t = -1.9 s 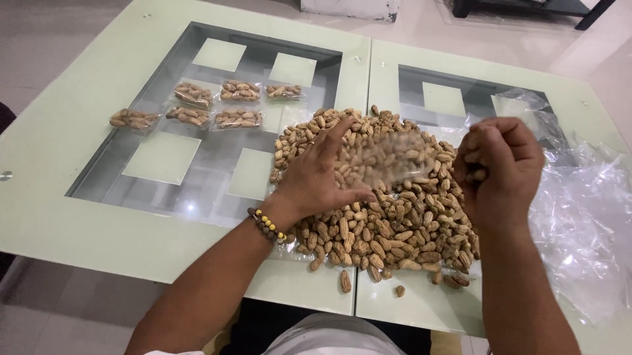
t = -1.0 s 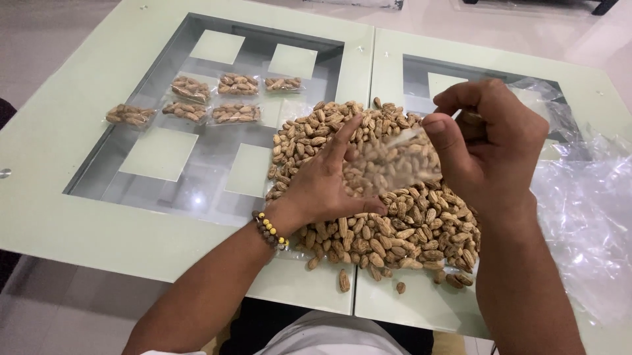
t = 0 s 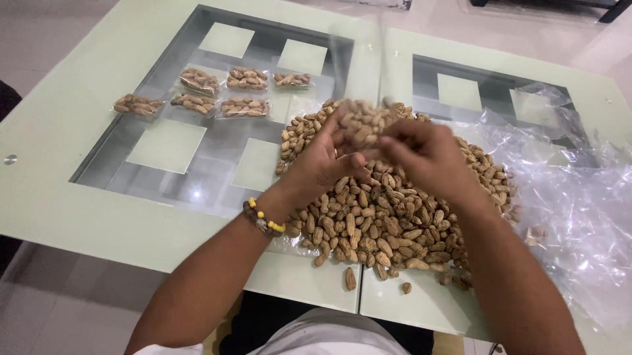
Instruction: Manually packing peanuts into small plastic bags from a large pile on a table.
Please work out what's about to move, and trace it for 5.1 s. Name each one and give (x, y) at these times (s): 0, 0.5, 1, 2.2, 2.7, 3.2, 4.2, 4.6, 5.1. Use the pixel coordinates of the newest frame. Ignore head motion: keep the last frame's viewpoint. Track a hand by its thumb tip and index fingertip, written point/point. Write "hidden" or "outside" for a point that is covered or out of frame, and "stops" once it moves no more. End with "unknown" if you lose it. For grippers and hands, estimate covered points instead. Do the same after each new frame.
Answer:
small clear plastic bag: (361, 116) (373, 130) (373, 139) (375, 141) (371, 143) (354, 147) (372, 136) (370, 133) (353, 127)
left hand: (368, 155)/(351, 109) (362, 154)/(369, 123) (359, 152)/(374, 142) (361, 138)/(372, 142) (354, 146)/(365, 139) (339, 134)/(350, 128) (362, 159)/(366, 140) (364, 155)/(364, 139) (333, 129)/(335, 113)
right hand: (379, 146)/(375, 151) (378, 154)/(378, 151) (380, 150)/(377, 147) (380, 153)/(376, 156) (383, 152)/(374, 147) (375, 179)/(375, 150) (375, 163)/(375, 160) (377, 163)/(376, 162) (386, 145)/(378, 147)

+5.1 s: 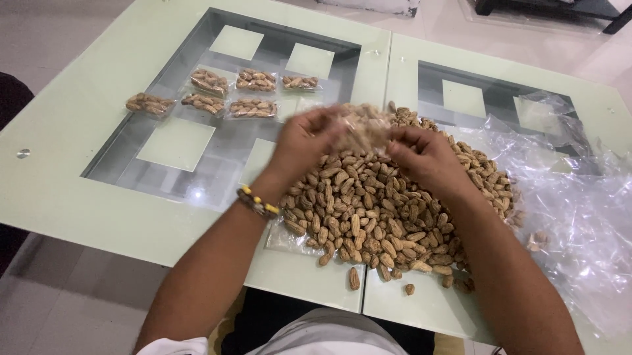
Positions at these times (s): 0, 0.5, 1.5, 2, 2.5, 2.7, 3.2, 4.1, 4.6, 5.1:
small clear plastic bag: (359, 129) (295, 99) (303, 103) stops
pile of peanuts: (396, 192) (396, 192) (396, 192) (396, 192) (393, 187) (392, 183) (395, 185) (398, 178) stops
small single peanut: (410, 289) (410, 289) (408, 292) (382, 277) hidden hidden hidden hidden hidden hidden
left hand: (340, 131)/(343, 115) (291, 98)/(282, 81) (375, 321)/(406, 310) (353, 290)/(380, 275) (374, 281)/(384, 276) (375, 255)/(387, 254) (392, 205)/(397, 182) (409, 215)/(412, 153) (395, 157)/(385, 104) (399, 167)/(395, 110)
right hand: (392, 148)/(384, 149) (403, 138)/(392, 156) (457, 117)/(424, 119) (412, 313)/(395, 280) (396, 287)/(389, 254) (404, 273)/(399, 240) (444, 227)/(444, 191) (399, 179)/(411, 139) (491, 177)/(521, 171) (503, 154)/(492, 150)

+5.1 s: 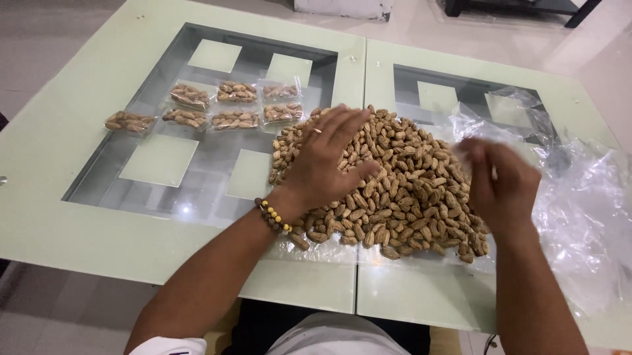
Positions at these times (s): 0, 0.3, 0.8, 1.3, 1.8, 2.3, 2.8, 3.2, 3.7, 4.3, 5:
small clear plastic bag: (468, 158) (406, 223) (390, 204) (357, 194) (357, 207) (391, 225) (406, 211) (359, 138) (361, 140) (372, 148) (381, 155)
handful of peanuts: hidden hidden hidden hidden hidden hidden hidden hidden (384, 178) (447, 134) (428, 118)
left hand: (379, 167)/(371, 113) (393, 214)/(404, 201) (388, 197)/(394, 176) (360, 175)/(372, 158) (370, 179)/(379, 177) (385, 267)/(413, 175) (365, 216)/(409, 169) (341, 179)/(342, 111) (339, 183)/(344, 113) (348, 191)/(351, 123) (357, 199)/(359, 130)
right hand: (475, 148)/(465, 144) (442, 179)/(427, 189) (432, 162)/(409, 176) (397, 184)/(396, 197) (395, 197)/(391, 203) (393, 205)/(390, 192) (406, 216)/(403, 182) (405, 177)/(405, 152) (376, 190)/(366, 169) (453, 103)/(435, 103) (442, 78)/(423, 91)

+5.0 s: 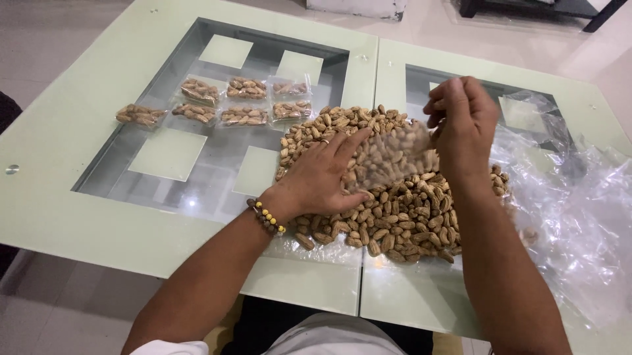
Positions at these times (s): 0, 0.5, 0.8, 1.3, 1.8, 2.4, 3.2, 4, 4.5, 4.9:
small clear plastic bag: (391, 156) (391, 156) (392, 153) (347, 127) (373, 143) (356, 136) (364, 131) (364, 126) (365, 136) (368, 140)
left hand: (365, 199)/(369, 130) (368, 196)/(368, 128) (366, 194)/(365, 126) (369, 165)/(343, 104) (375, 169)/(360, 115) (341, 126)/(341, 127) (355, 136)/(361, 130) (361, 156)/(358, 123) (360, 146)/(364, 125) (354, 138)/(361, 136)
right hand: (458, 79)/(437, 92) (460, 81)/(443, 88) (454, 81)/(439, 82) (452, 91)/(448, 85) (401, 125)/(392, 128) (392, 134)/(383, 131) (369, 147)/(371, 146) (369, 160)/(371, 135) (372, 146)/(367, 136) (375, 140)/(372, 140)

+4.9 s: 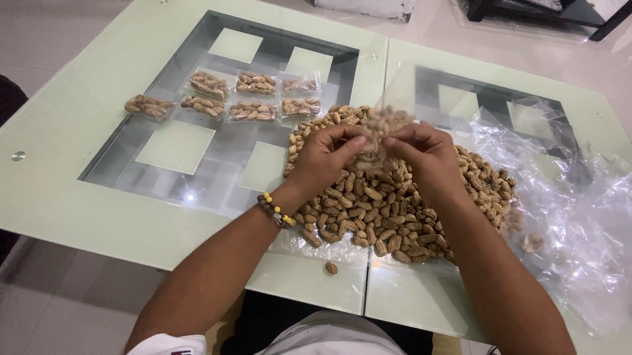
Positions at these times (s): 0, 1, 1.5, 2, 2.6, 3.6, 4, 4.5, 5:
small clear plastic bag: (379, 140) (368, 155) (372, 133) (371, 137) (291, 101) (166, 86) (166, 84) stops
small single peanut: (332, 267) (332, 267) (332, 267) (332, 267) (332, 267) (332, 267) (332, 267) (356, 243) hidden
left hand: (366, 137)/(372, 136) (364, 144)/(368, 137) (372, 153)/(363, 146) (374, 147)/(372, 125) (292, 96)/(282, 79) (152, 60)/(138, 58) (183, 63)/(169, 48) (313, 269)/(345, 266) (371, 204)/(385, 176)
right hand: (385, 140)/(382, 140) (382, 150)/(377, 141) (393, 151)/(377, 147) (384, 149)/(382, 134) (405, 129)/(396, 126) (408, 142)/(402, 135) (544, 143)/(527, 152) (524, 197)/(544, 163) (541, 205)/(569, 179)

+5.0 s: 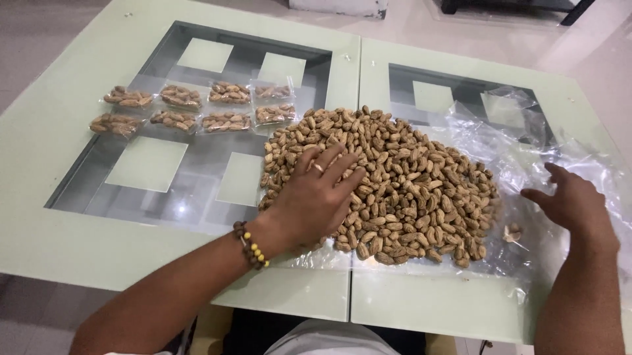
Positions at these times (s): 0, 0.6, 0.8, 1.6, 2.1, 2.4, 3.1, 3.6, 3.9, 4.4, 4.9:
small clear plastic bag: hidden (472, 132) (403, 151) (370, 229) (367, 231) (393, 203) (394, 221) (395, 178) (358, 146) (364, 153) (366, 153)
left hand: (349, 206)/(362, 176) (403, 191)/(380, 113) (370, 151)/(365, 120) (377, 199)/(368, 205) (382, 211)/(385, 178) (379, 203)/(384, 161) (383, 214)/(388, 172) (354, 200)/(366, 143) (335, 178)/(334, 124) (343, 188)/(340, 130) (347, 190)/(343, 131)
right hand: (520, 191)/(545, 164) (545, 153)/(555, 152) (456, 175)/(460, 175) (407, 214)/(402, 213) (401, 213)/(387, 228) (459, 172)/(417, 195) (408, 228)/(400, 225) (453, 187)/(434, 171) (377, 211)/(384, 166) (384, 198)/(388, 179) (443, 151)/(442, 156)

